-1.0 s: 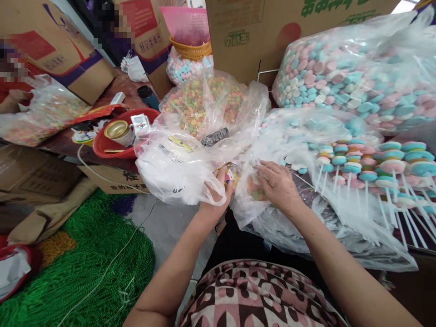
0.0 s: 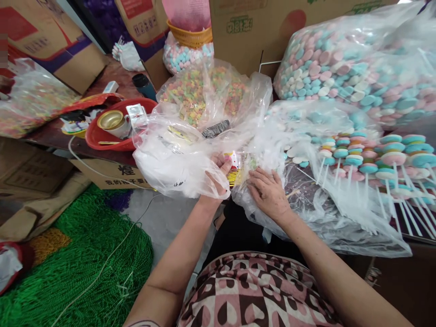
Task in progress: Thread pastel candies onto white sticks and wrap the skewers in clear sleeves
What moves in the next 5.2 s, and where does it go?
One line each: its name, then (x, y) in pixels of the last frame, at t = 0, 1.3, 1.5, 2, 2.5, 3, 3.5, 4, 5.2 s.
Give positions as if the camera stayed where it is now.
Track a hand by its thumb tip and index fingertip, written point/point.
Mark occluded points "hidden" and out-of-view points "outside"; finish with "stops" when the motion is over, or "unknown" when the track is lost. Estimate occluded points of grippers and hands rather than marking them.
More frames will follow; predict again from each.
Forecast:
clear printed candy sleeve: hidden (294, 194) (297, 191) (308, 193) (309, 198) (289, 183) (276, 186) (271, 177) (276, 183)
pastel candy skewer: (327, 150) (327, 150) (327, 150) (327, 150) (327, 150) (327, 150) (324, 147) (339, 147) (324, 202)
right hand: (251, 185)/(246, 183) (317, 185)/(314, 196) (325, 184)/(316, 196) (332, 195)/(324, 188) (336, 188)/(329, 211) (314, 173)/(316, 167) (310, 169)/(314, 171) (326, 173)/(321, 184) (394, 241)/(378, 236)

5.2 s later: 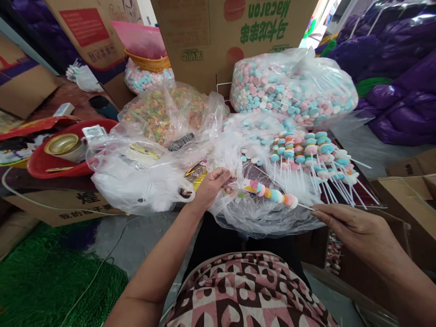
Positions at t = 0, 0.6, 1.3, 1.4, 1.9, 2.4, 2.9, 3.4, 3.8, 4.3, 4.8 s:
clear printed candy sleeve: (230, 184) (242, 191) (233, 166) (232, 166) (235, 168) (240, 171) (242, 172) (232, 175) (233, 174) (233, 173) (231, 180)
pastel candy skewer: (271, 193) (267, 199) (255, 187) (255, 186) (255, 183) (254, 185) (250, 184) (241, 187) (240, 187) (243, 182) (239, 189)
left hand: (232, 171)/(232, 178) (245, 180)/(242, 185) (250, 163)/(254, 165) (254, 164)/(257, 167) (262, 178)/(261, 162) (265, 173)/(260, 182) (244, 170)/(250, 155) (245, 168)/(244, 177) (255, 177)/(250, 185) (256, 179)/(259, 175) (255, 180)/(252, 189)
right hand: (314, 212)/(309, 211) (306, 217)/(302, 219) (284, 214)/(281, 213) (283, 214)/(278, 214) (278, 209)/(272, 217) (269, 210)/(264, 215) (265, 211)/(262, 219) (264, 206)/(261, 215) (260, 208)/(258, 219) (269, 205)/(265, 207) (264, 208)/(258, 211)

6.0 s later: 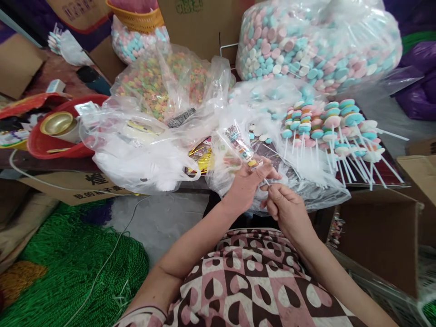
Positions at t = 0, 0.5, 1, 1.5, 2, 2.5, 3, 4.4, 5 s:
clear printed candy sleeve: (244, 151) (244, 158) (247, 152) (258, 150) (259, 154) (256, 155) (253, 153) (257, 156) (253, 156)
pastel candy skewer: (249, 159) (250, 166) (253, 160) (260, 157) (260, 161) (256, 160) (253, 158) (258, 160) (254, 160)
left hand: (271, 161)/(269, 162) (251, 138)/(250, 140) (269, 162)/(268, 157) (272, 172)/(272, 172) (270, 176)/(271, 179) (265, 171)/(262, 179) (259, 176)/(260, 178) (266, 177)/(267, 177) (263, 176)/(262, 178)
right hand: (270, 186)/(263, 191) (268, 189)/(261, 195) (270, 184)/(262, 191) (286, 175)/(280, 171) (276, 174)/(269, 174) (271, 179)/(265, 181) (266, 177)/(261, 175) (270, 176)/(269, 176) (269, 176)/(263, 174)

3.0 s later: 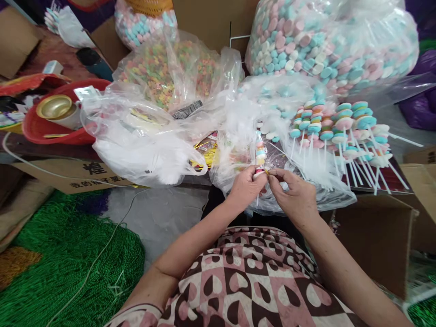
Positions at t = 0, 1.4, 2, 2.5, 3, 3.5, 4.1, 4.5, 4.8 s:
clear printed candy sleeve: (260, 150) (264, 153) (260, 153) (261, 155) (263, 153) (261, 158) (274, 158) (263, 156) (263, 158)
pastel candy skewer: (260, 155) (265, 158) (261, 157) (262, 160) (265, 158) (262, 163) (272, 162) (264, 161) (264, 162)
left hand: (266, 174)/(266, 176) (274, 176)/(274, 175) (270, 174)/(268, 176) (273, 178)/(273, 175) (269, 177)/(269, 177) (267, 179)/(266, 180) (263, 183)/(268, 176) (268, 179)/(266, 179) (266, 182)/(266, 181)

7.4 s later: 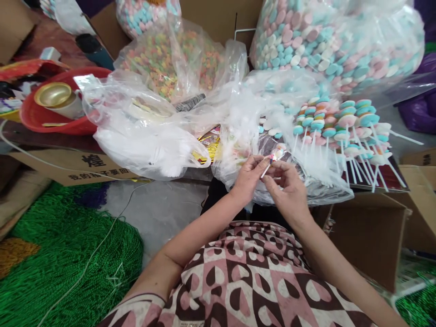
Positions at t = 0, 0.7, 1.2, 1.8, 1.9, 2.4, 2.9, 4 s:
clear printed candy sleeve: (278, 153) (277, 158) (285, 148) (264, 161) (265, 163) (262, 166) (264, 167) (264, 173)
pastel candy skewer: (277, 155) (277, 160) (285, 152) (264, 161) (265, 163) (262, 166) (264, 167) (264, 173)
left hand: (271, 158)/(267, 162) (274, 169)/(268, 174) (285, 176)/(280, 184) (267, 133)/(265, 132) (269, 134)/(266, 138) (261, 139)/(260, 147) (262, 139)/(259, 148) (270, 140)/(266, 147)
right hand: (267, 176)/(272, 164) (273, 179)/(272, 181) (284, 175)/(282, 179) (280, 183)/(276, 186) (277, 183)/(276, 178) (282, 181)/(278, 175) (277, 183)/(274, 174) (267, 182)/(260, 176)

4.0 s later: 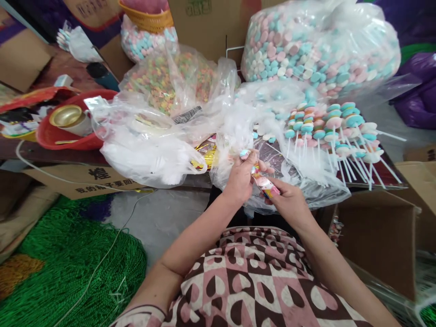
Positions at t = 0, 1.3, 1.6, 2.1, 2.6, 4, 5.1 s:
clear printed candy sleeve: (258, 175) (261, 163) (259, 163) (259, 166) (261, 167) (263, 152) (256, 149)
pastel candy skewer: (258, 175) (262, 164) (260, 164) (260, 168) (261, 169) (264, 156) (257, 153)
left hand: (260, 145)/(258, 151) (269, 173)/(264, 184) (265, 174)/(264, 180) (266, 179)/(266, 187) (264, 172)/(259, 186) (275, 169)/(275, 175) (275, 161)/(277, 162)
right hand: (262, 184)/(256, 179) (273, 185)/(268, 178) (276, 178)/(272, 172) (268, 179)/(268, 173) (273, 178)/(269, 179) (270, 181)/(269, 195) (266, 184)/(262, 198)

